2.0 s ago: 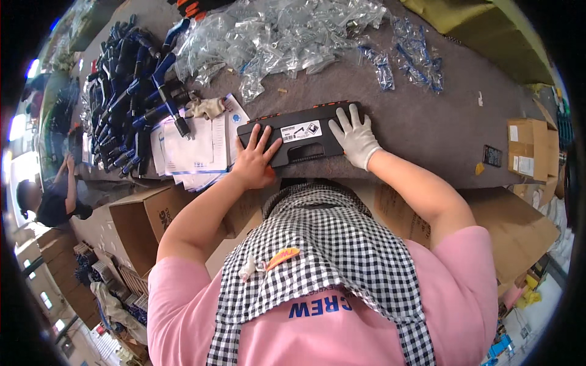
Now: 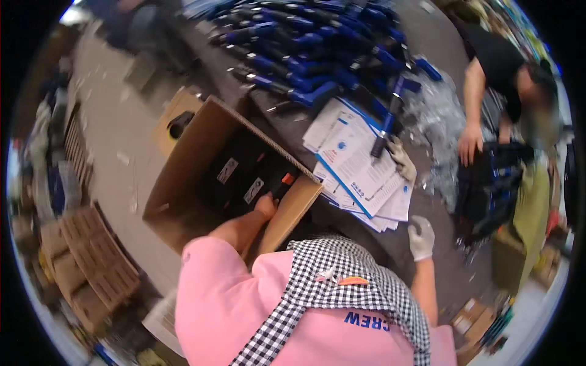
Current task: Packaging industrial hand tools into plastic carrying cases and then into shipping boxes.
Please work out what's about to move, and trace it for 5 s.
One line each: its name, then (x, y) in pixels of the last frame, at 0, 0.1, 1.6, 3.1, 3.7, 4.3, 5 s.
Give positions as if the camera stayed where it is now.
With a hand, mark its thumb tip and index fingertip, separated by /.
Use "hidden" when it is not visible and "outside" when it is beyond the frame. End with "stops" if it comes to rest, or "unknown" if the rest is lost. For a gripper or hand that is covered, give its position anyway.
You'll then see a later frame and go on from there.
black plastic tool case with orange latches: hidden hidden (458, 197) (443, 213) (441, 206) (444, 207) (454, 206)
black plastic tool case with orange latches: hidden hidden (478, 157) (441, 222) stops
left hand: (278, 201)/(272, 200) (280, 201)/(274, 201) (500, 122)/(487, 123) (398, 185)/(397, 189) (404, 181)/(406, 185) (409, 182)/(414, 194) (405, 140)/(401, 133)
right hand: (410, 228)/(413, 219) (407, 228)/(409, 220) (431, 170)/(432, 162) (449, 236)/(446, 228) (468, 217)/(463, 208) (468, 220)/(462, 214) (452, 245)/(468, 232)

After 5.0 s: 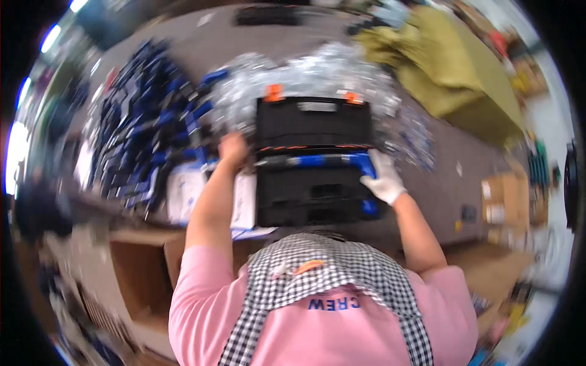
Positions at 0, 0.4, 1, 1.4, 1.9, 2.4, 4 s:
small clear bag of metal parts: (238, 134) (207, 145) (287, 182) (285, 181) (289, 173) (281, 179) (281, 179)
bagged blue safety glasses: hidden (422, 156) (397, 130) (332, 172) (325, 175) (335, 174) (335, 174)
white and blue instruction sheet: (215, 197) (215, 197) (215, 197) (215, 197) (215, 197) (215, 197) (201, 179)
left hand: (244, 144)/(239, 142) (209, 143)/(200, 148) (281, 187)/(277, 185) (287, 197)/(281, 182) (280, 188)/(279, 186) (233, 194)/(225, 177) (191, 199)/(190, 195)
right hand: (364, 178)/(372, 150) (416, 163)/(421, 160) (393, 142)/(404, 130) (355, 171)/(345, 156) (351, 177)/(341, 177) (372, 176)/(370, 157) (313, 203)/(309, 187)

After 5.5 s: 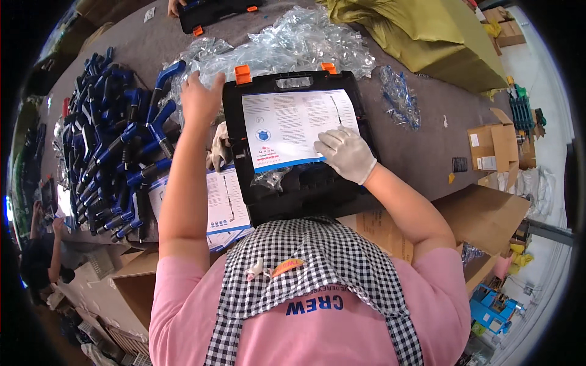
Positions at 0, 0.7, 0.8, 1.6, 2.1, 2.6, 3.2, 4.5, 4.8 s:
black plastic tool case with orange latches: (295, 131) (310, 143) (306, 146) (313, 140) (304, 132) (314, 161) (144, 333) hidden hidden
left hand: (235, 79)/(212, 75) (290, 208)/(282, 160) (286, 203)/(275, 156) (298, 160)/(299, 122) (253, 160)/(256, 132) (317, 185)/(301, 165) (164, 330)/(162, 331) (177, 156)/(168, 153) (188, 115)/(185, 114)
right hand: (327, 156)/(321, 147) (318, 159)/(320, 142) (332, 170)/(335, 152) (373, 161)/(372, 136) (369, 145)/(371, 129) (385, 176)/(389, 181) (302, 197)/(293, 203) (302, 187)/(300, 183) (398, 157)/(401, 151)

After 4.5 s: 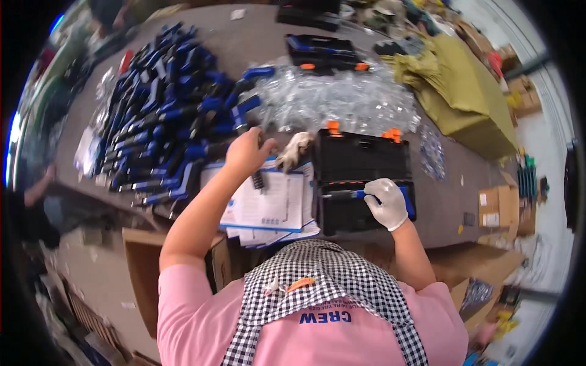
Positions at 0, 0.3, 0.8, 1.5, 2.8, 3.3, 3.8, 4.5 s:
small clear bag of metal parts: hidden (258, 114) (303, 199) (323, 212) (325, 205) (319, 205) (325, 210) (334, 217)
bagged blue safety glasses: hidden (438, 138) (435, 136) (430, 168) (368, 206) (363, 205) (367, 207) (367, 207)
left hand: (262, 141)/(250, 137) (255, 118)/(252, 116) (308, 220)/(311, 205) (331, 226)/(324, 227) (342, 213)/(341, 212) (343, 222)/(339, 219) (353, 227)/(356, 218) (266, 232)/(268, 209)
right hand: (369, 197)/(370, 193) (429, 196)/(431, 193) (420, 140)/(432, 131) (439, 160)/(439, 155) (380, 203)/(380, 203) (380, 204)/(381, 202) (402, 216)/(404, 195) (387, 212)/(387, 205)

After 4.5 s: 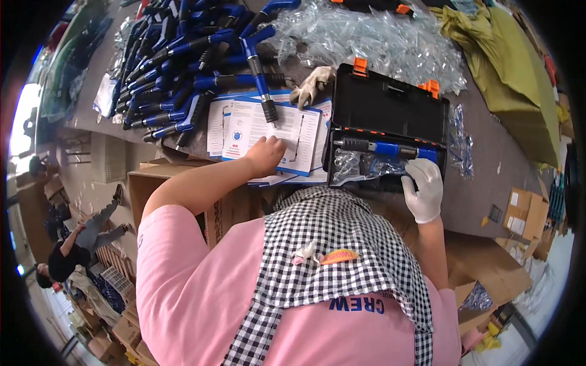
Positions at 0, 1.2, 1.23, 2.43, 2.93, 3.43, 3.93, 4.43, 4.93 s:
black plastic tool case with orange latches: (387, 132) (387, 132) (387, 132) (387, 132) (391, 138) (395, 154) (401, 172) (391, 164) (395, 157)
white and blue instruction sheet: (272, 135) (365, 129) (366, 127) (394, 133) (395, 134) hidden hidden hidden hidden
left hand: (274, 172)/(280, 148) (356, 174)/(362, 161) (364, 173)/(368, 161) (379, 99)/(369, 78) (344, 60)/(336, 59) (357, 183)/(362, 158) (362, 215)/(356, 199) (384, 183)/(398, 175) (355, 163)/(362, 124)
right hand: (408, 177)/(409, 168) (414, 148)/(397, 135) (415, 147)/(402, 135) (419, 164)/(422, 167) (417, 165)/(418, 166) (410, 168)/(416, 152) (451, 191)/(455, 180) (430, 203)/(434, 182) (439, 165)/(442, 148)

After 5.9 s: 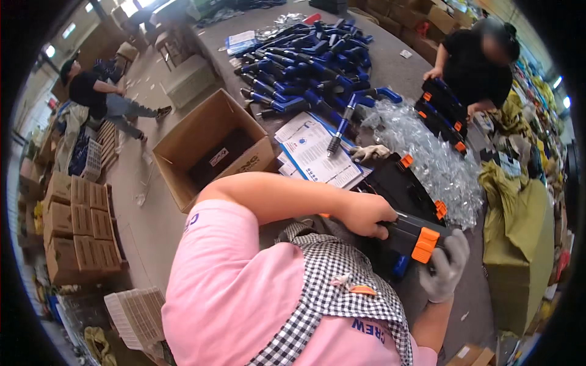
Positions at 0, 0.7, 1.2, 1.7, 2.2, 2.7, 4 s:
black plastic tool case with orange latches: (398, 233) (227, 168) (232, 188) hidden hidden hidden hidden
small clear bag of metal parts: hidden hidden hidden (372, 116) (371, 111) (356, 205) (362, 215)
bagged blue safety glasses: hidden hidden hidden hidden (440, 286) (436, 291) (383, 238)
left hand: (382, 239)/(379, 227) (239, 170)/(232, 175) (245, 201)/(243, 201) (365, 127)/(360, 116) (365, 109)/(362, 107) (354, 199)/(348, 196) (373, 228)/(375, 224)
right hand: (425, 258)/(437, 248) (362, 196)/(357, 178) (364, 209)/(368, 197) (379, 235)/(386, 229) (430, 290)/(435, 296) (450, 277)/(459, 274) (390, 249)/(390, 251)

